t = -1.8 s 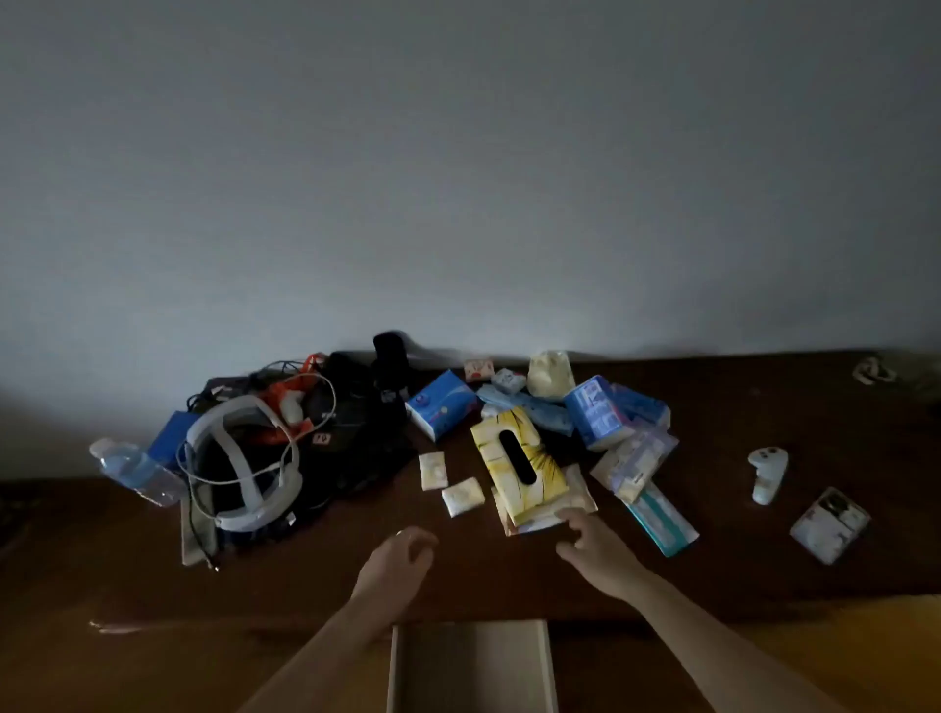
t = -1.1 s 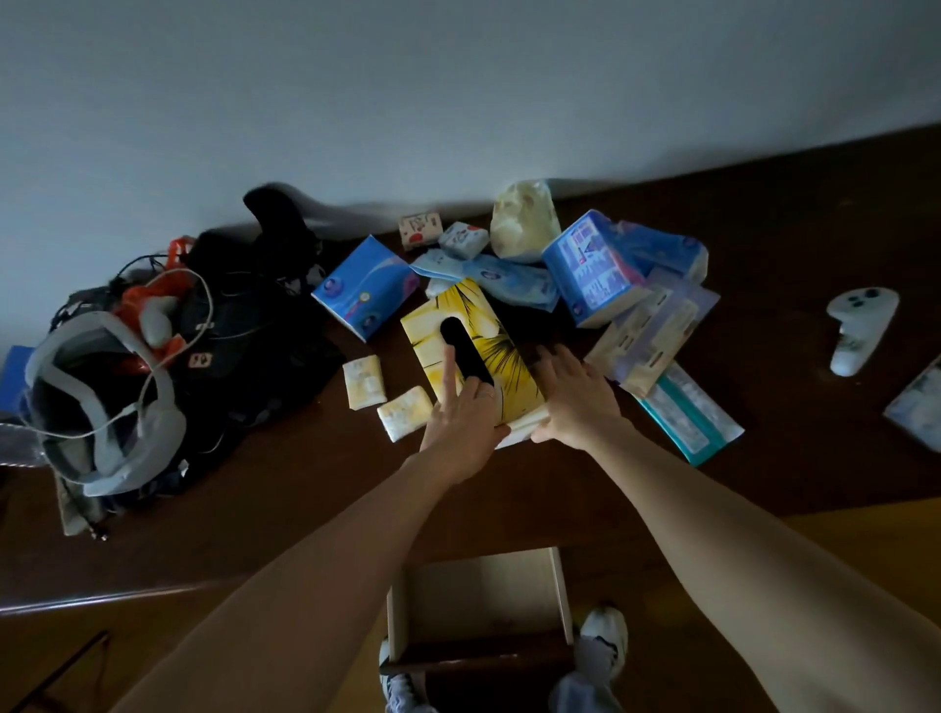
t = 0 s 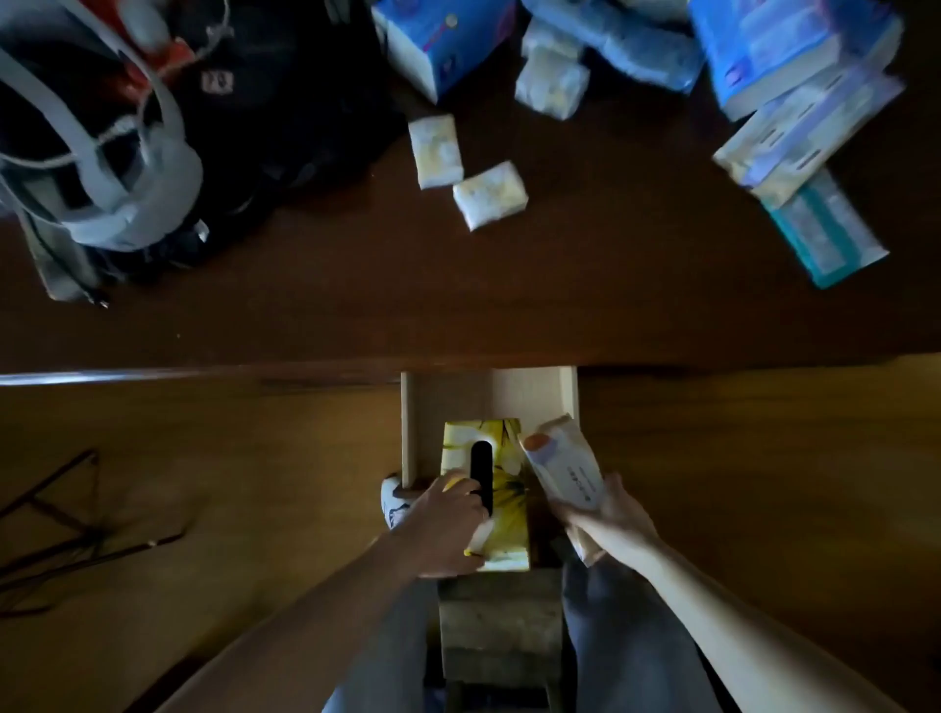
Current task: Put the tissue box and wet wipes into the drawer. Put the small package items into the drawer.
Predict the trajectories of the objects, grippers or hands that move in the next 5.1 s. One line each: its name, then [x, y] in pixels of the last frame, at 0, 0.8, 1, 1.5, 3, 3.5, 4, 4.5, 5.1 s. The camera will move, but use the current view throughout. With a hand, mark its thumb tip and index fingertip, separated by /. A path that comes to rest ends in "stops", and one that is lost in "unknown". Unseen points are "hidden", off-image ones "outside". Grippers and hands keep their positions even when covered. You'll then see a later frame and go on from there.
yellow tissue box: [487, 492] [454, 443] [446, 455] [435, 458] [457, 473] stops
white wet wipes pack with orange spot: [566, 478] [509, 432] [496, 460] [517, 462] [524, 443] [517, 446] [515, 475] stops
small yellow-white tissue packet: [490, 196] [490, 196] [490, 196] [490, 196] [490, 196] [490, 196] [490, 196] [490, 196] [491, 169]
small yellow-white tissue packet: [551, 85] [551, 85] [551, 85] [551, 85] [551, 85] [551, 85] [551, 85] [551, 85] [541, 105]
left hand: [484, 562]/[476, 517] [466, 484]/[448, 457] [449, 480]/[447, 471] [445, 469]/[439, 465] [468, 452]/[463, 444] [465, 456]/[462, 427] [480, 413]/[487, 397] [518, 261]/[491, 188] [507, 178]/[475, 163]
right hand: [547, 506]/[589, 483] [502, 446]/[507, 415] [495, 473]/[496, 441] [518, 470]/[526, 427] [516, 443]/[538, 426] [529, 454]/[539, 445] [539, 403]/[533, 395] [571, 262]/[578, 221] [541, 146]/[545, 120]

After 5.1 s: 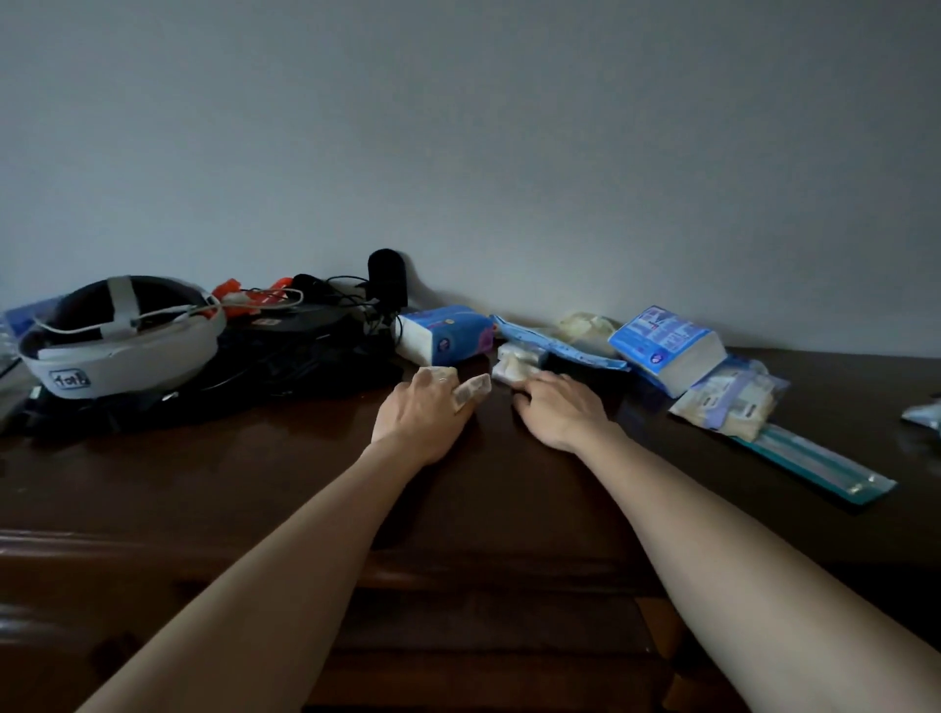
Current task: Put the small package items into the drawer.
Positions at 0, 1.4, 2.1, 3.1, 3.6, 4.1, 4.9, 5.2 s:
small yellow-white tissue packet: [434, 379] outside outside outside outside outside outside outside
small yellow-white tissue packet: [472, 390] outside outside outside outside outside hidden hidden
small yellow-white tissue packet: [513, 373] outside outside outside outside outside hidden hidden
left hand: [487, 385]/[458, 394] outside outside outside outside outside outside outside
right hand: [515, 390]/[518, 386] outside outside outside outside outside outside outside

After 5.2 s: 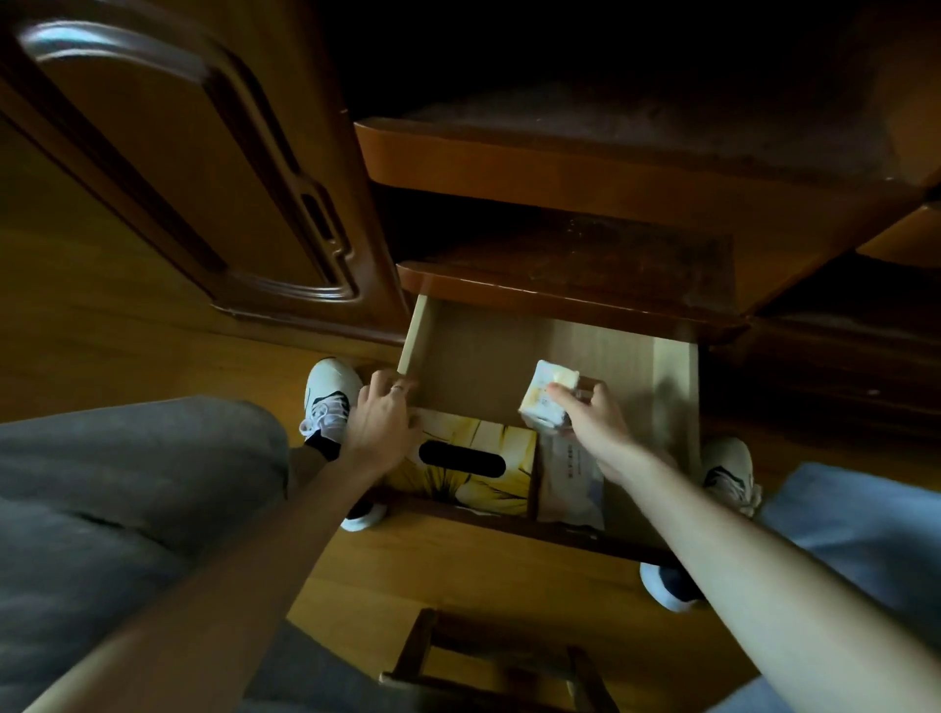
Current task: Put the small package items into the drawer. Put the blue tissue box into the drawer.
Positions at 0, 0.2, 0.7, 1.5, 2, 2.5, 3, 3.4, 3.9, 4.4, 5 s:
small yellow-white tissue packet: [548, 393] [601, 388] [614, 488] [622, 508] [633, 514] [643, 521] stops
left hand: [414, 419]/[410, 387] [450, 433]/[452, 399] [547, 446]/[544, 429] [528, 441]/[506, 424] [529, 441]/[506, 425] [519, 434]/[503, 404] outside outside outside outside unknown
right hand: [550, 383]/[568, 392] [600, 379]/[621, 380] [617, 490]/[618, 475] [619, 516]/[619, 482] [623, 495]/[620, 485] [615, 474]/[626, 446] outside outside outside outside unknown

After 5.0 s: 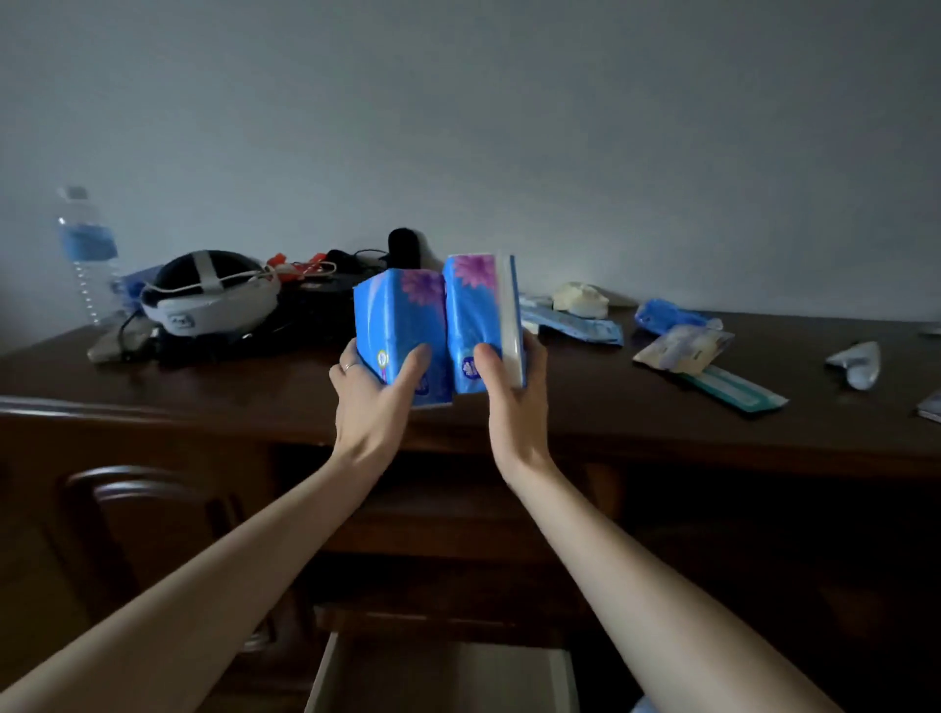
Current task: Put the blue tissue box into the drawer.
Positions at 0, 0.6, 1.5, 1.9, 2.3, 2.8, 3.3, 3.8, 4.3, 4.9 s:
white wet wipes pack with orange spot: outside outside outside outside [483, 679] [476, 674] stops
blue soft tissue pack: [403, 334] outside outside outside outside outside outside outside outside outside
blue soft tissue pack: [482, 322] [443, 690] hidden hidden hidden outside outside outside outside outside
left hand: [425, 347]/[375, 334] [357, 685]/[399, 691] outside/[360, 687] outside outside outside outside outside outside outside
right hand: [480, 350]/[504, 330] [453, 707]/[466, 690] outside outside [489, 694]/[493, 702] [421, 705]/outside outside outside outside outside

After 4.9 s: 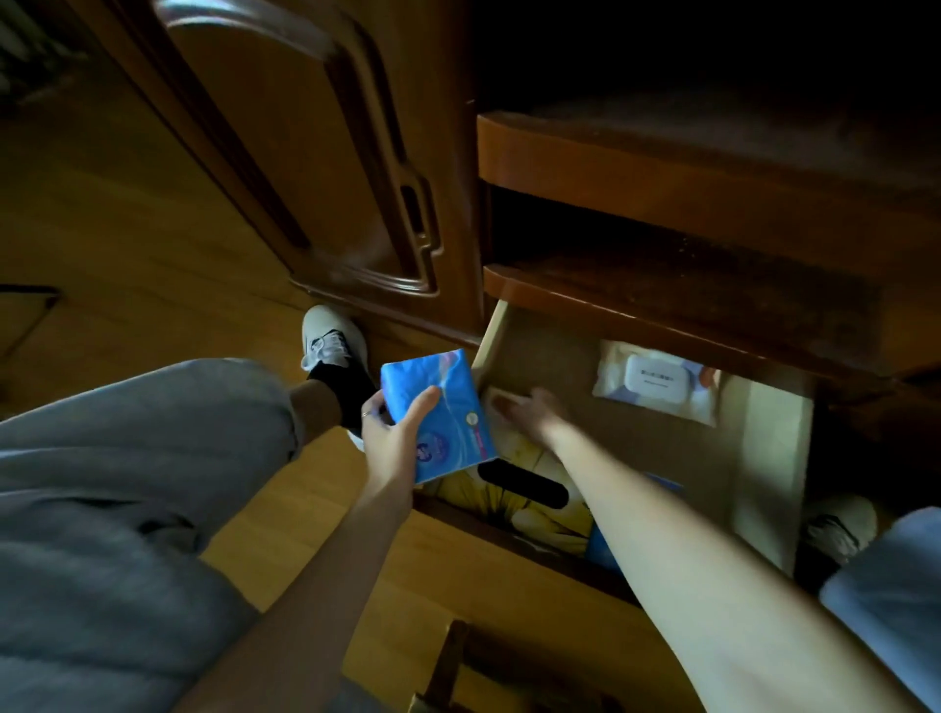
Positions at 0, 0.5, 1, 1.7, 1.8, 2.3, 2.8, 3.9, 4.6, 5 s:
white wet wipes pack with orange spot: [657, 382] [657, 382] [657, 382] [657, 382] [657, 382] [657, 382] [657, 382] [674, 438] [692, 457] [692, 457]
blue soft tissue pack: [437, 415] [639, 471] [725, 513] [709, 549] [707, 548] [708, 564] [712, 564] [715, 556] stops
left hand: [431, 391]/[399, 391] [608, 422]/[611, 417] [617, 509]/[624, 456] [618, 530]/[626, 448] [623, 537]/[624, 447] [626, 538]/[618, 457] [633, 525]/[606, 474] [576, 453]/[557, 433] [775, 293]/[795, 274] unknown
right hand: [495, 396]/[520, 397] [636, 444]/[634, 388] [704, 494]/[722, 454] [687, 510]/[696, 477] [683, 505]/[693, 476] [674, 508]/[675, 474] [660, 476]/[656, 484] [660, 439]/[653, 423] [891, 315]/[839, 302] unknown

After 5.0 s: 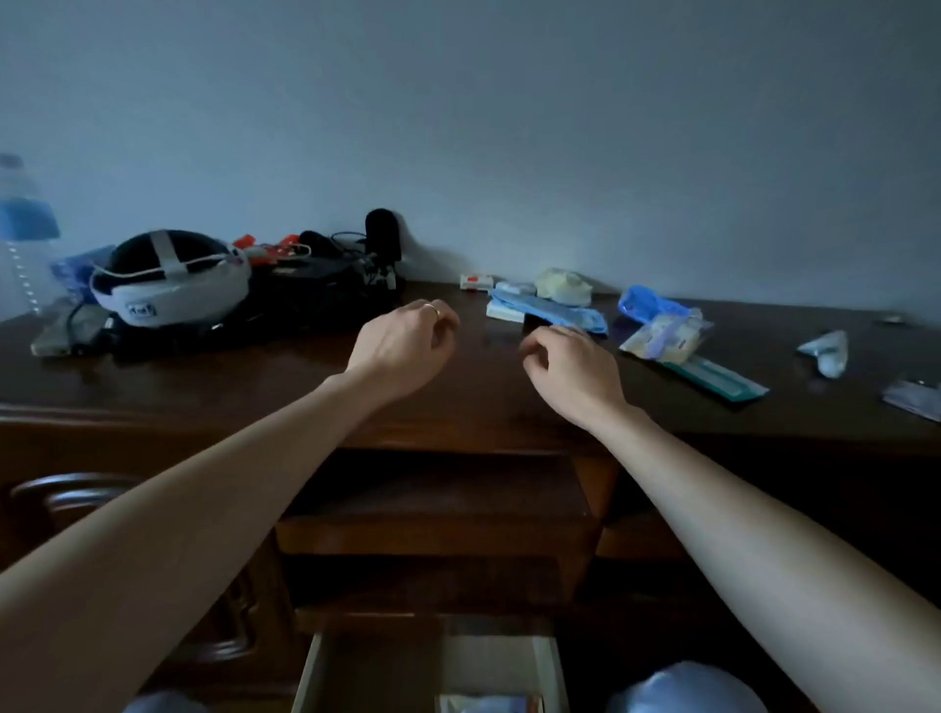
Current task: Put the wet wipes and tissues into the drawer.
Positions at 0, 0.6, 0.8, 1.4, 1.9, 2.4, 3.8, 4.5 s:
white wet wipes pack with orange spot: [490, 704] [490, 704] [490, 704] [490, 704] [490, 704] [490, 704] [496, 687] outside
flat light blue wipes pack: [548, 310] [520, 299] [515, 323] [539, 266] [423, 454] [408, 672] [424, 665] [495, 692]
purple and cream wipes pack: [665, 337] [665, 337] [665, 337] [599, 338] [503, 601] [475, 706] outside outside
left hand: [446, 333]/[456, 324] [483, 338]/[487, 277] [500, 330]/[514, 304] [487, 309]/[501, 269] [381, 508]/[382, 505] [365, 700]/[365, 682] [381, 710]/[387, 673] outside/[481, 667]
right hand: [530, 353]/[521, 353] [534, 327]/[532, 310] [552, 326]/[548, 333] [643, 349]/[636, 334] [573, 544]/[561, 539] [508, 681]/[498, 676] [486, 695]/[506, 668] [585, 705]/[619, 703]

